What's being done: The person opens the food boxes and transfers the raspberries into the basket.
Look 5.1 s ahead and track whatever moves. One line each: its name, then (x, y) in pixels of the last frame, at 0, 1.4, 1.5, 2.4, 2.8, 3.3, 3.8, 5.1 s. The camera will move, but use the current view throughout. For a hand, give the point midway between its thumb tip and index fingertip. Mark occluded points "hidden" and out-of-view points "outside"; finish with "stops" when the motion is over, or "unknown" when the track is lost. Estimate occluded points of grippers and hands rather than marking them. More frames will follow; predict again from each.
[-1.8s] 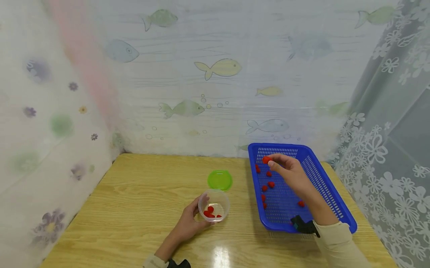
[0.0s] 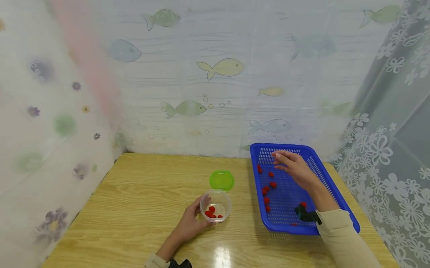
right hand: (271, 155) (215, 202) (214, 203) (211, 205) (211, 208) (208, 206) (210, 209) (208, 203)

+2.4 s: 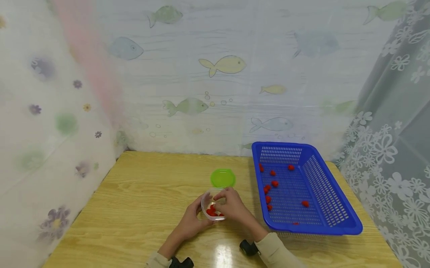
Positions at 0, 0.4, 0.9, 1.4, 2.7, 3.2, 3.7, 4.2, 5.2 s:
red raspberry: (213, 208) (213, 208) (213, 208) (213, 209) (212, 201) (213, 200) (215, 199) (218, 197) (219, 197)
right hand: (212, 204) (213, 207) (209, 205) (212, 208) (209, 202) (211, 201) (214, 199) (216, 197) (217, 196)

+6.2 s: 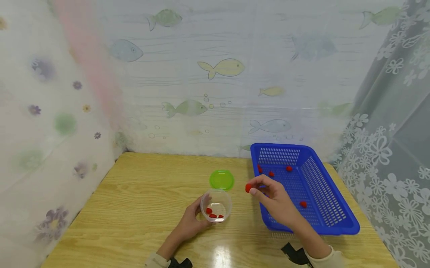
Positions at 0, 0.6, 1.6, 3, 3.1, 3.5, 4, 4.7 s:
red raspberry: (249, 188) (280, 171) (295, 161) hidden hidden hidden hidden hidden
right hand: (247, 188) (279, 172) (293, 163) (261, 184) (252, 189) (223, 208) (215, 203) (208, 203)

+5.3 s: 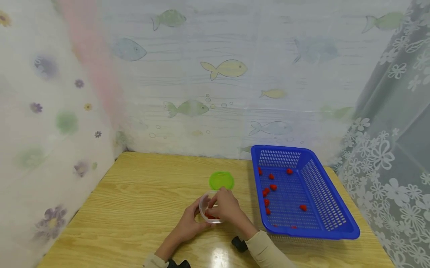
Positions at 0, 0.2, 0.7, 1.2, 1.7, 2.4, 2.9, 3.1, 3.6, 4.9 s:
red raspberry: (208, 213) (208, 213) (207, 213) (207, 214) (206, 214) (206, 213) (206, 211) (206, 207) (208, 197) (215, 193)
right hand: (206, 212) (207, 211) (206, 214) (207, 216) (205, 213) (205, 216) (205, 212) (204, 208) (206, 199) (213, 194)

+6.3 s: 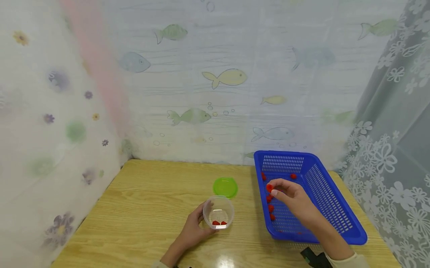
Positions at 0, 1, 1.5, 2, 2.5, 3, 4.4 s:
red raspberry: (269, 188) (282, 184) (291, 177) (293, 172) (276, 206) stops
right hand: (267, 189) (281, 185) (290, 179) (292, 173) (288, 172) (282, 178) (217, 212)

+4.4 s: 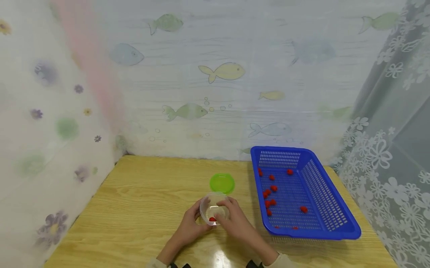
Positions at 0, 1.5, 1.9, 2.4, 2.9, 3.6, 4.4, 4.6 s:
red raspberry: (212, 219) (212, 219) (213, 217) (211, 213) (213, 201) (219, 194) (236, 186) (244, 182)
right hand: (214, 209) (211, 216) (211, 218) (209, 214) (211, 203) (218, 195) (235, 186) (243, 183)

